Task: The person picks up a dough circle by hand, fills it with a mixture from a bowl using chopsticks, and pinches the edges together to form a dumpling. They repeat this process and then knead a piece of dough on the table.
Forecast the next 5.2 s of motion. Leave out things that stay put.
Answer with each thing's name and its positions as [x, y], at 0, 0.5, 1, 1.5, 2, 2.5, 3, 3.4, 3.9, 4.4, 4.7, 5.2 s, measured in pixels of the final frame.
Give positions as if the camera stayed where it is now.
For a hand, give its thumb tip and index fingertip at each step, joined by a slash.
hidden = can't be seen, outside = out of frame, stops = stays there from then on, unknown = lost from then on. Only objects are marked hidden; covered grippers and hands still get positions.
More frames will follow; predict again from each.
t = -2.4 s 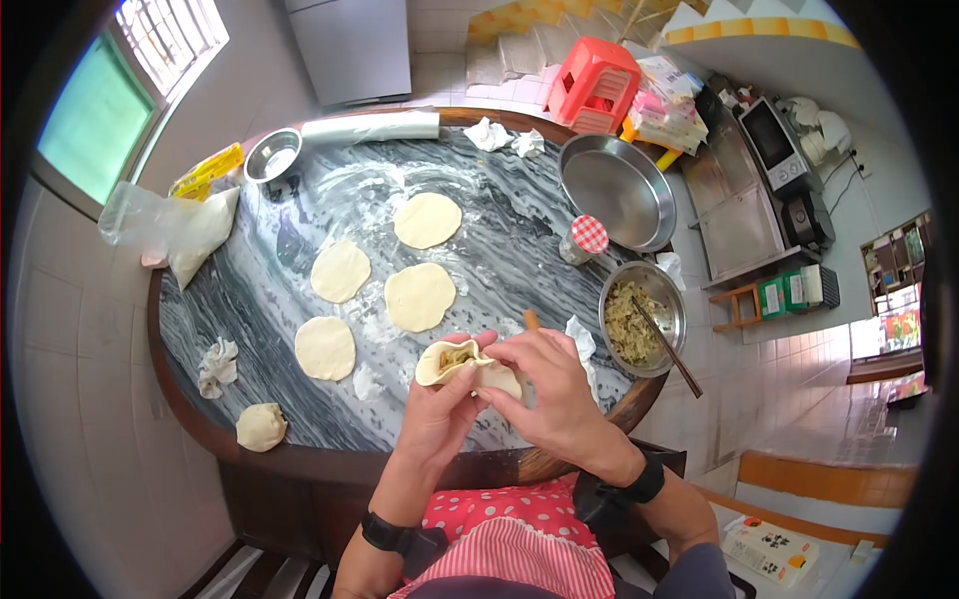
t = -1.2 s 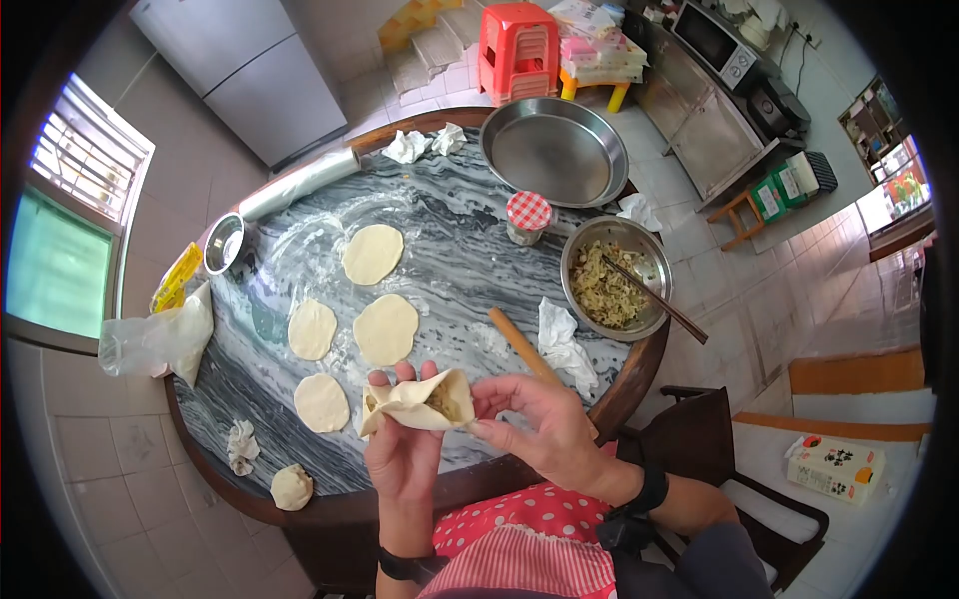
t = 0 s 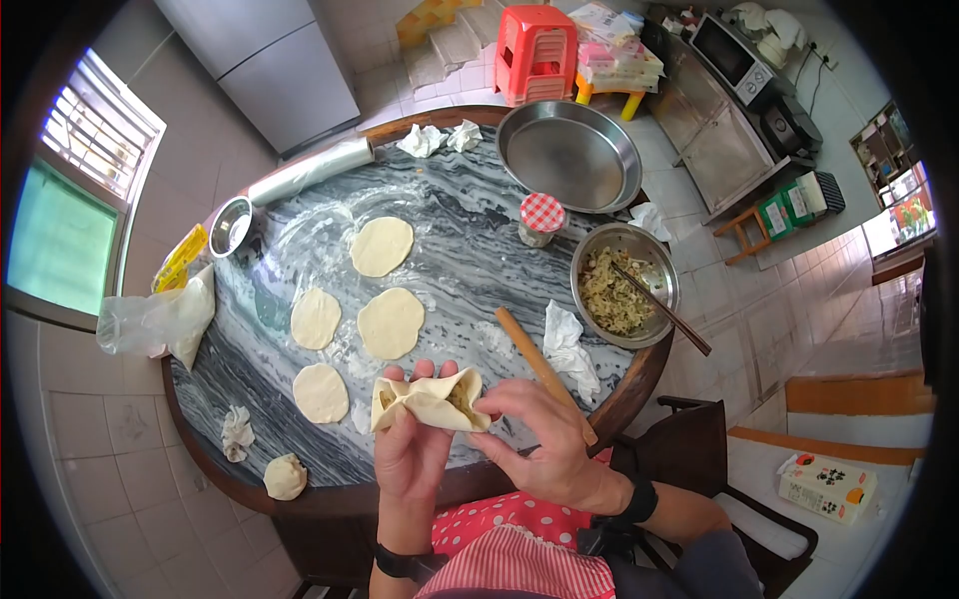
filled dumpling: [429, 401] [428, 399] [424, 398] [422, 404] [415, 407] [422, 407] [437, 417] [445, 424] [456, 416] [459, 421] [460, 422] [466, 415]
left hand: [403, 415]/[392, 369] [400, 418]/[390, 366] [399, 413]/[388, 367] [405, 419]/[397, 371] [406, 415]/[402, 367] [434, 427]/[423, 367] [460, 440]/[454, 372] [473, 443]/[465, 368] [422, 407]/[459, 365] [426, 412]/[468, 371] [436, 413]/[471, 374] [440, 403]/[478, 370]
right hand: [474, 438]/[484, 407] [485, 420]/[488, 390] [472, 418]/[474, 379] [480, 419]/[491, 391] [475, 416]/[477, 401] [476, 419]/[468, 387] [474, 433]/[462, 391] [479, 429]/[469, 414] [481, 425]/[475, 410] [485, 425]/[475, 417] [480, 429]/[472, 421] [476, 419]/[469, 409]

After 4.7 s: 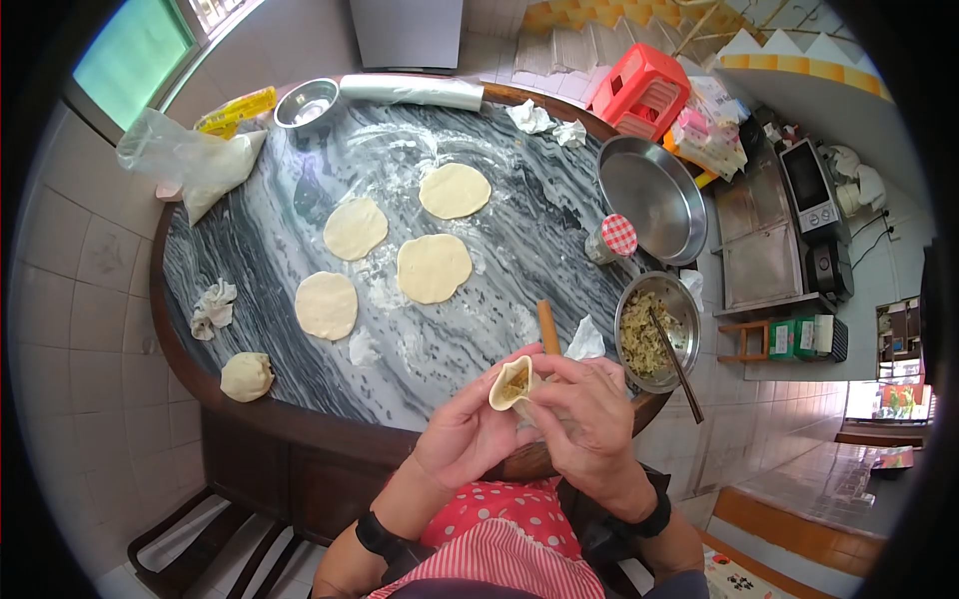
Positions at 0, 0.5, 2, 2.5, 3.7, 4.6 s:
filled dumpling: [515, 389] [520, 385] [499, 373] [486, 367] [498, 371] [492, 384]
left hand: [491, 372]/[536, 348] [497, 363]/[541, 347] [474, 346]/[532, 341] [466, 346]/[524, 338] [460, 343]/[507, 332] [460, 358]/[502, 348]
right hand: [535, 403]/[541, 392] [530, 393]/[537, 380] [499, 377]/[510, 368] [488, 377]/[491, 370] [517, 400]/[523, 368] [516, 404]/[526, 367]

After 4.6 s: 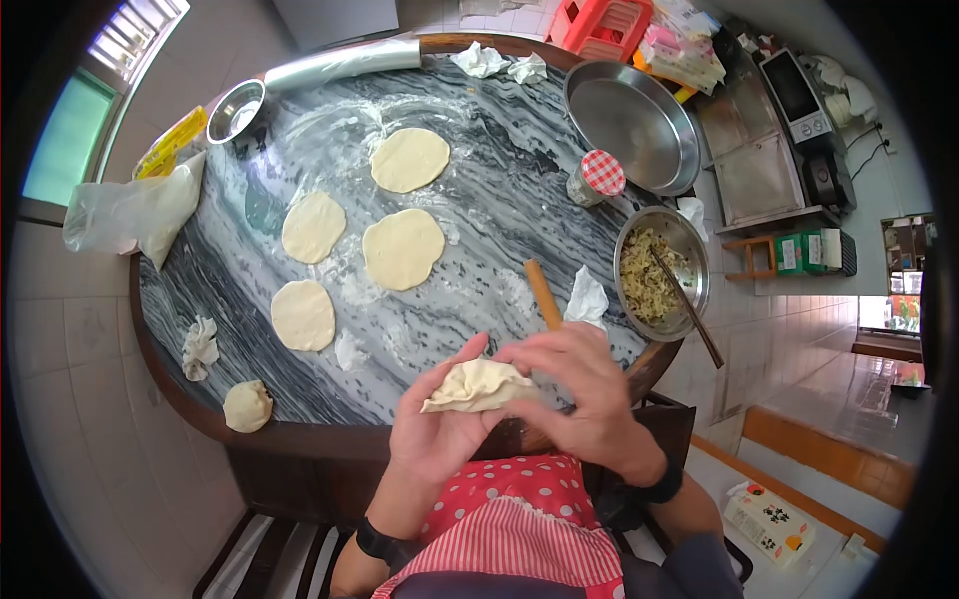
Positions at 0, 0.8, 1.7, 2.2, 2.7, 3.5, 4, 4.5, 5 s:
filled dumpling: [479, 386] [477, 413] [471, 430] [477, 426] [478, 429] [470, 411] [490, 405] [526, 367] [437, 367]
left hand: [440, 361]/[486, 337] [442, 386]/[493, 372] [460, 402]/[505, 389] [445, 401]/[488, 389] [453, 404]/[497, 391] [447, 373]/[495, 379] [441, 352]/[518, 370] [453, 388]/[462, 368] [403, 349]/[429, 331]
right hand: [510, 406]/[513, 366] [547, 417]/[526, 401] [502, 451]/[493, 436] [548, 440]/[551, 412] [531, 427]/[530, 414] [489, 437]/[476, 406] [509, 430]/[504, 376] [542, 353]/[510, 351] [491, 402]/[497, 353]

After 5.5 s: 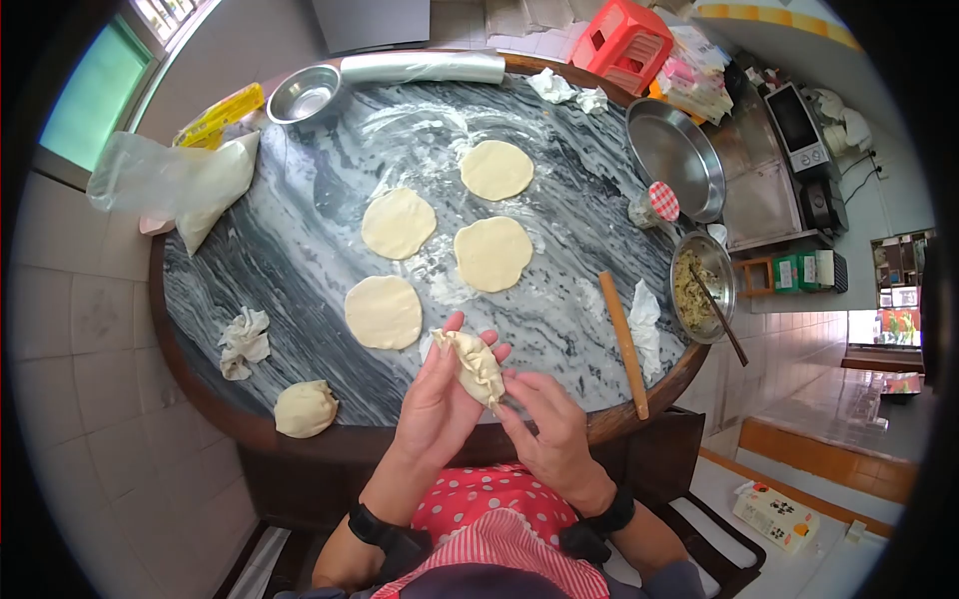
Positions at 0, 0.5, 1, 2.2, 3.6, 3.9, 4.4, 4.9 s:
filled dumpling: [474, 367] [440, 378] [441, 374] [477, 359] [480, 327] [522, 318] [567, 249] [454, 167]
left hand: [440, 342]/[466, 317] [409, 339]/[453, 329] [418, 327]/[453, 327] [458, 316]/[488, 323] [443, 301]/[476, 291] [484, 295]/[522, 297] [401, 315]/[422, 308] [279, 358]/[296, 341]
right hand: [504, 410]/[510, 381] [454, 431]/[453, 376] [455, 407]/[455, 352] [490, 362]/[493, 334] [504, 365]/[514, 317] [514, 335]/[528, 291] [560, 249]/[565, 231] [449, 169]/[452, 151]

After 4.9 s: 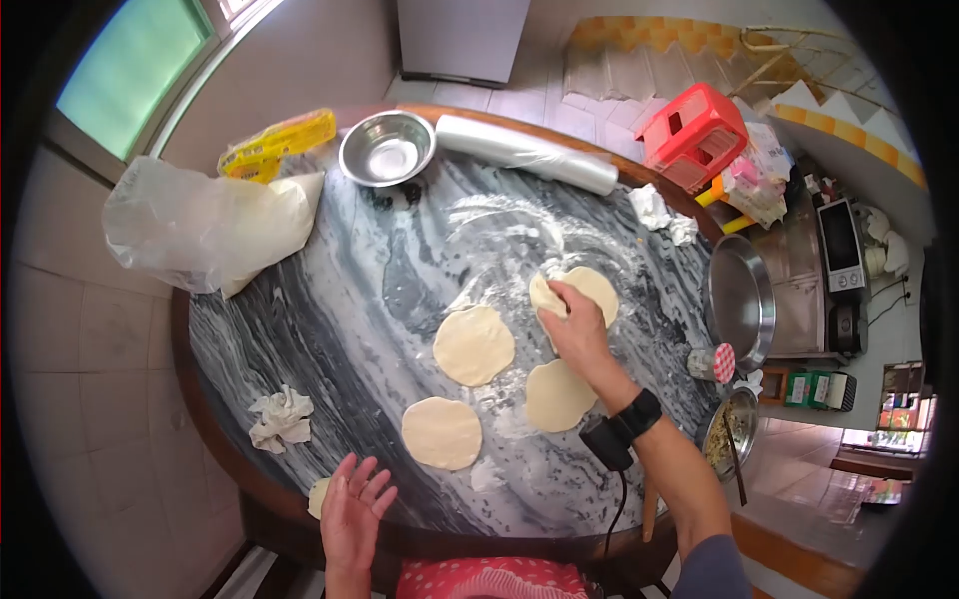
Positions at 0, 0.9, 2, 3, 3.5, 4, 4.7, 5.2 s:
filled dumpling: [547, 301] [520, 282] stops
flat dough circle: [441, 433] [439, 432] [490, 473] [612, 509] [653, 529] [611, 533] [675, 499] [689, 484]
left hand: [338, 480]/[352, 456] [393, 439]/[403, 425] [435, 477]/[445, 470] [587, 511]/[626, 489] [590, 533]/[656, 503] [599, 513]/[654, 496] [682, 491]/[704, 468] [694, 476]/[710, 457]
right hand: [546, 310]/[551, 284] [454, 427]/[466, 409] [492, 503]/[488, 493] [662, 513]/[650, 494] [701, 552]/[696, 538] [662, 557]/[661, 545] [773, 489]/[783, 476] [745, 482]/[751, 475]

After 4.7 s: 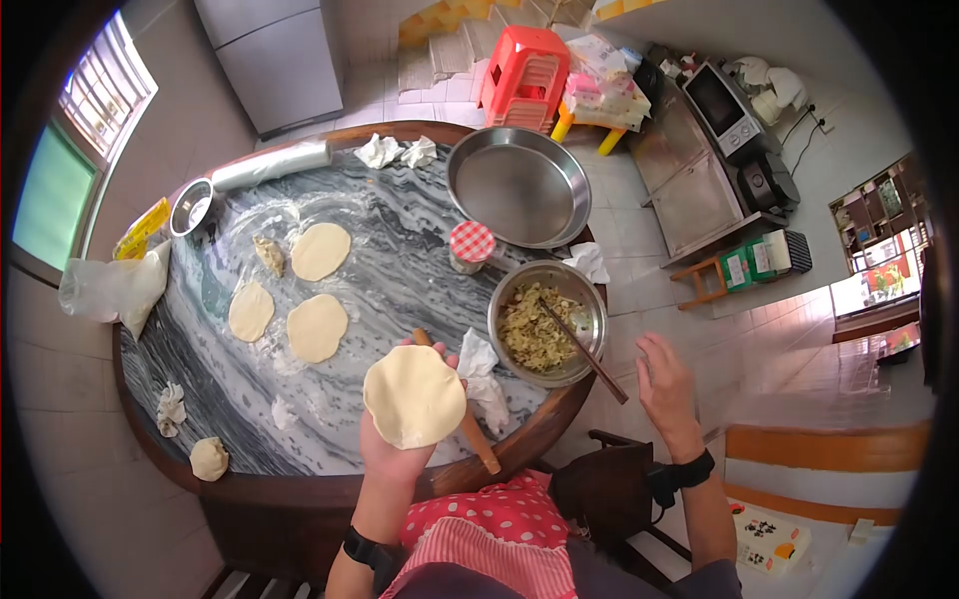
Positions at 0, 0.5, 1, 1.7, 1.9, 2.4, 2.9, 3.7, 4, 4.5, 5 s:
flat dough circle: [414, 395] [486, 383] [490, 382] [492, 381] [492, 381] [492, 381] [498, 374] [496, 368] [497, 364] [486, 357] [488, 353]
pair of brown chopsticks: [584, 350] [574, 334] [595, 362] [572, 344] [605, 332] [619, 333] [629, 331] [616, 319] [603, 314] [591, 317] [612, 325]
left hand: [380, 374]/[405, 344] [455, 370]/[474, 343] [461, 368]/[479, 343] [465, 367]/[481, 341] [464, 368]/[480, 342] [464, 367]/[480, 342] [467, 361]/[487, 333] [465, 353]/[489, 331] [463, 349]/[489, 327] [451, 348]/[467, 320] [454, 348]/[471, 322]
right hand: [637, 366]/[637, 342] [596, 370]/[595, 358] [606, 371]/[603, 359] [593, 346]/[588, 333] [614, 334]/[608, 325] [631, 333]/[626, 327] [650, 319]/[637, 321] [641, 301]/[625, 307] [627, 299]/[611, 305] [612, 294]/[597, 307] [642, 304]/[627, 315]

